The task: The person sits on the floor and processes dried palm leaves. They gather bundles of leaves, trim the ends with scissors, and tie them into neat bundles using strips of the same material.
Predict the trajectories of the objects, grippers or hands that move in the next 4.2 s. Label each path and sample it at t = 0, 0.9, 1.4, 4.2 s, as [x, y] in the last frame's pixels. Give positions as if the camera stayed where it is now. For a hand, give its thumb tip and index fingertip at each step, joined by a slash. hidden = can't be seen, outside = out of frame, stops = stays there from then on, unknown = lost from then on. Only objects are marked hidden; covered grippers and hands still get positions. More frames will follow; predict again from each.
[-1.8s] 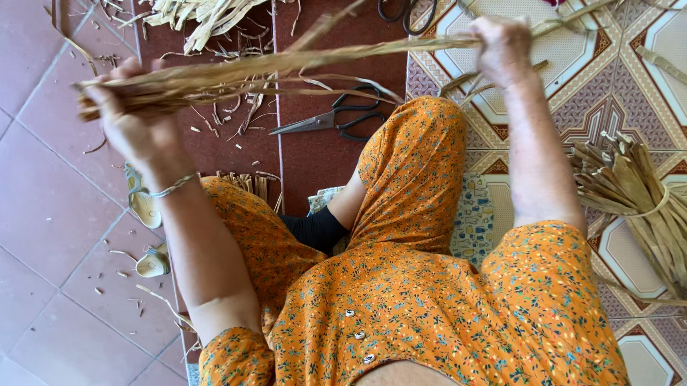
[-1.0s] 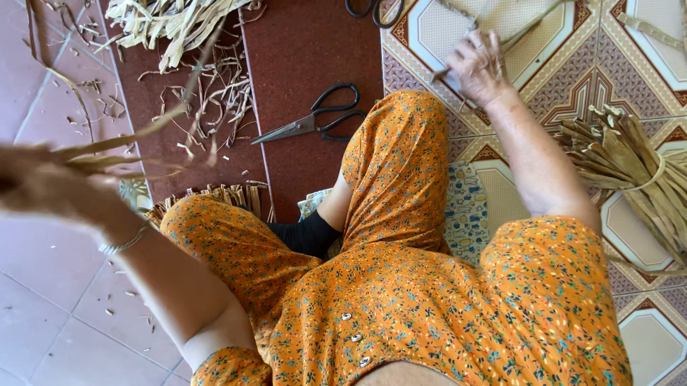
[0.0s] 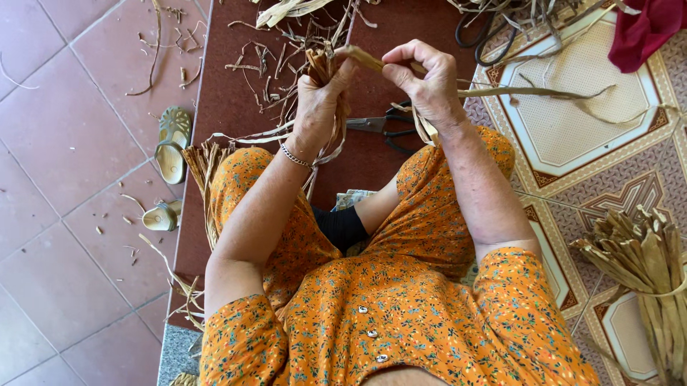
handful of dried palm leaves: [325, 86] [304, 71] [297, 79] [116, 86]
single dried palm leaf strip: [478, 92] [394, 94] [383, 93] hidden
left hand: [349, 68]/[354, 63] [294, 45]/[304, 41] [268, 38]/[283, 54] [96, 45]/[64, 39]
right hand: [385, 68]/[387, 61] [398, 109]/[402, 108] [384, 113]/[406, 89] unknown

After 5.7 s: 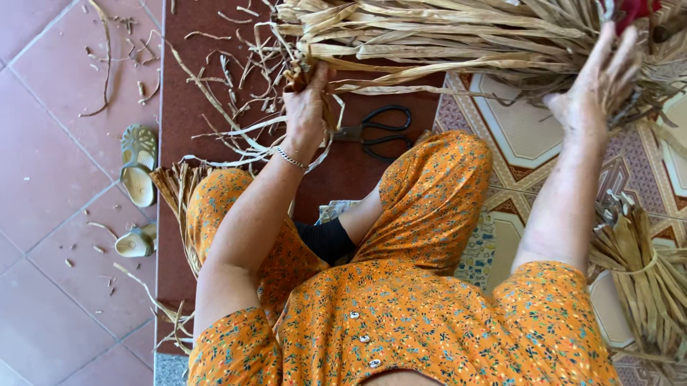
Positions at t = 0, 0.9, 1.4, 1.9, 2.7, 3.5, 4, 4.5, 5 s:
handful of dried palm leaves: [306, 86] [195, 93] [42, 110] [242, 77] [354, 65] [340, 101] [304, 121] [278, 118] [292, 93]
left hand: [325, 66]/[325, 66] [148, 58]/[150, 64] outside [258, 63]/[250, 51] [338, 26]/[358, 32] [321, 58]/[338, 82] [280, 75]/[297, 89] [269, 70]/[276, 76] [298, 42]/[306, 58]
right hand: [544, 99]/[612, 22] [587, 79]/[622, 37] [505, 60]/[500, 42] [355, 77]/[360, 72] [538, 40]/[534, 18] [583, 70]/[628, 29] [590, 77]/[595, 71] [493, 105]/[490, 107] [369, 117]/[369, 115]

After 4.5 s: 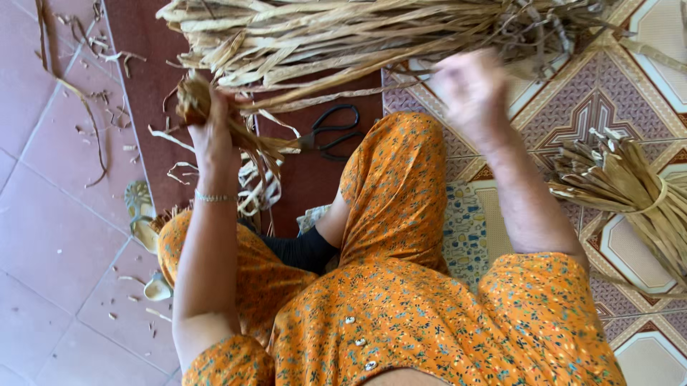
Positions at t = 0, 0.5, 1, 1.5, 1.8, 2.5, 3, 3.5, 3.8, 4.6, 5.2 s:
handful of dried palm leaves: [236, 131] [241, 104] [233, 102] [231, 117] [230, 119] [245, 127] [244, 126] [217, 116] [216, 119] [223, 141] [211, 130]
large black-handled scissors: [311, 139] [322, 125] [372, 109] [544, 54] [534, 51] [515, 46] [536, 59] [552, 92] [555, 87] [531, 58] [524, 107]
left hand: [214, 87]/[224, 91] [232, 53]/[246, 66] [211, 49]/[223, 60] [222, 69]/[231, 81] [223, 70]/[232, 83] [263, 102]/[264, 108] [259, 94]/[259, 98] [204, 73]/[209, 78] [205, 75]/[209, 82] [229, 102]/[230, 106] [196, 87]/[197, 90]
right hand: [447, 67]/[444, 69] [337, 110]/[336, 107] [391, 134]/[391, 97] [534, 83]/[549, 63] [523, 81]/[544, 53] [513, 67]/[538, 52] [534, 79]/[558, 67] [557, 97]/[557, 117] [562, 84]/[572, 114] [515, 58]/[529, 89] [539, 108]/[505, 124]

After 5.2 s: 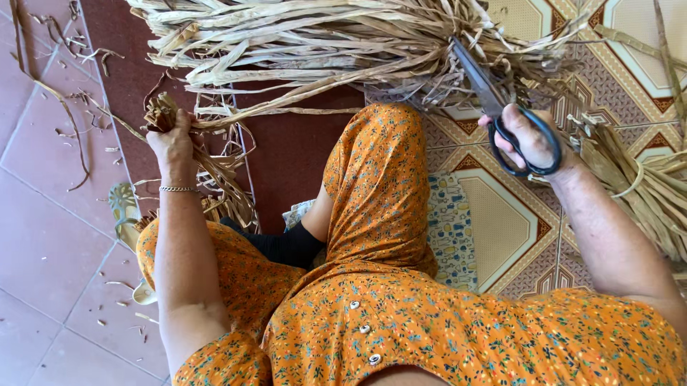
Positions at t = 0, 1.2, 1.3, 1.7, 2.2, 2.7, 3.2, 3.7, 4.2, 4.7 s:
handful of dried palm leaves: [199, 152] [293, 92] [293, 94] [291, 97] [289, 98] [302, 97] [299, 97] [227, 100] [159, 140] [119, 180]
large black-handled scissors: [497, 112] [498, 117] [498, 114] [486, 104] [503, 109] [503, 107] [502, 133] [483, 152] [357, 204] [357, 204]
large tied sheaf of long dried palm leaves: [338, 41] [346, 25] stops
left hand: [182, 111]/[183, 114] [357, 79]/[376, 60] [351, 86]/[374, 60] [353, 87]/[378, 60] [369, 89]/[370, 78] [393, 68]/[369, 74] [377, 94]/[368, 51] [213, 61]/[223, 66] [111, 106]/[133, 124] outside
right hand: [513, 111]/[485, 128] [519, 126]/[484, 130] [505, 125]/[484, 117] [488, 110]/[490, 129] [503, 129]/[496, 105] [494, 133]/[514, 115] [492, 157]/[505, 133] [489, 177]/[503, 151] [229, 193]/[173, 84] [210, 156]/[220, 137]

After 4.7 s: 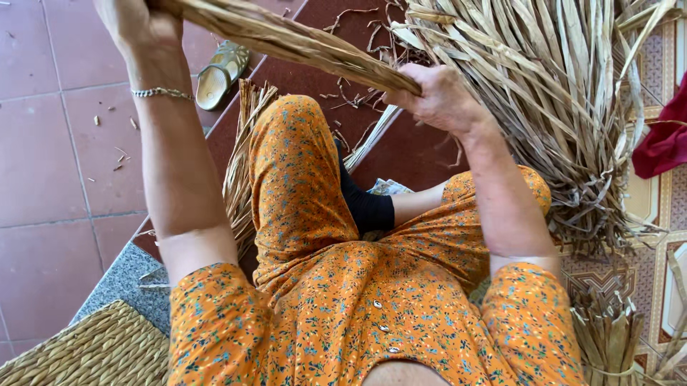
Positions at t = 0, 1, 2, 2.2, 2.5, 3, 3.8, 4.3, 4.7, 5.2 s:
handful of dried palm leaves: [290, 43] [384, 101] [398, 56] [394, 54] [392, 57] [384, 51] [381, 54] [370, 62] [371, 59] [357, 53]
large black-handled scissors: [564, 258] [564, 258] [532, 259] [536, 256] [528, 257] [588, 284] [503, 76] [547, 68] [551, 72] [550, 77]
left hand: outside [428, 125]/[461, 61] [413, 55]/[417, 43] [411, 53]/[413, 42] [411, 54]/[404, 62] [402, 42]/[404, 52] [402, 56]/[404, 45] [388, 74]/[392, 67] [385, 74]/[390, 68] [373, 37]/[372, 59]
right hand: [385, 98]/[397, 90] [442, 107]/[445, 110] [520, 275]/[531, 278] [507, 285]/[523, 283] [508, 282]/[531, 279] [561, 286]/[572, 267] [469, 107]/[478, 92] [520, 117]/[478, 86] [508, 112]/[477, 95] [517, 121]/[479, 102]

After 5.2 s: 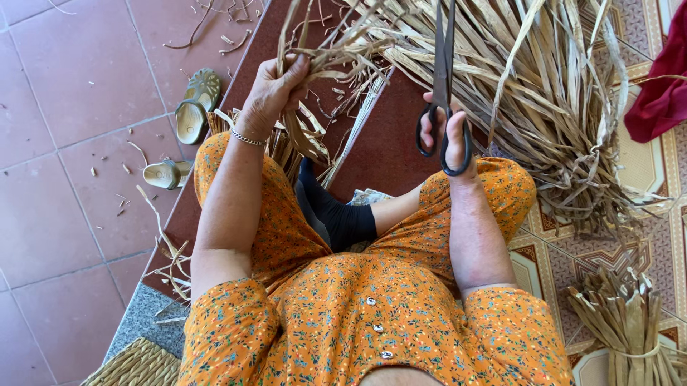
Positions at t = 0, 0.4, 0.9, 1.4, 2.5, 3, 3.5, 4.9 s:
handful of dried palm leaves: [292, 77] [287, 73] [289, 77] [294, 80] [309, 82] [314, 89] [319, 90] [304, 83]
large black-handled scissors: [441, 94] [398, 107] [423, 111] [399, 113] [402, 109] [409, 109] [410, 98] [373, 116]
left hand: [303, 59]/[308, 79] [299, 58]/[298, 81] [309, 70]/[310, 76] [316, 75]/[316, 82] [326, 84]/[330, 95] [333, 94]/[337, 99] [335, 95]/[340, 101] [317, 62]/[324, 60]
right hand: [459, 116]/[424, 99] [432, 118]/[387, 113] [424, 132]/[411, 105] [392, 143]/[403, 104] [411, 129]/[395, 111] [420, 123]/[398, 113] [423, 110]/[401, 109] [363, 145]/[380, 104]

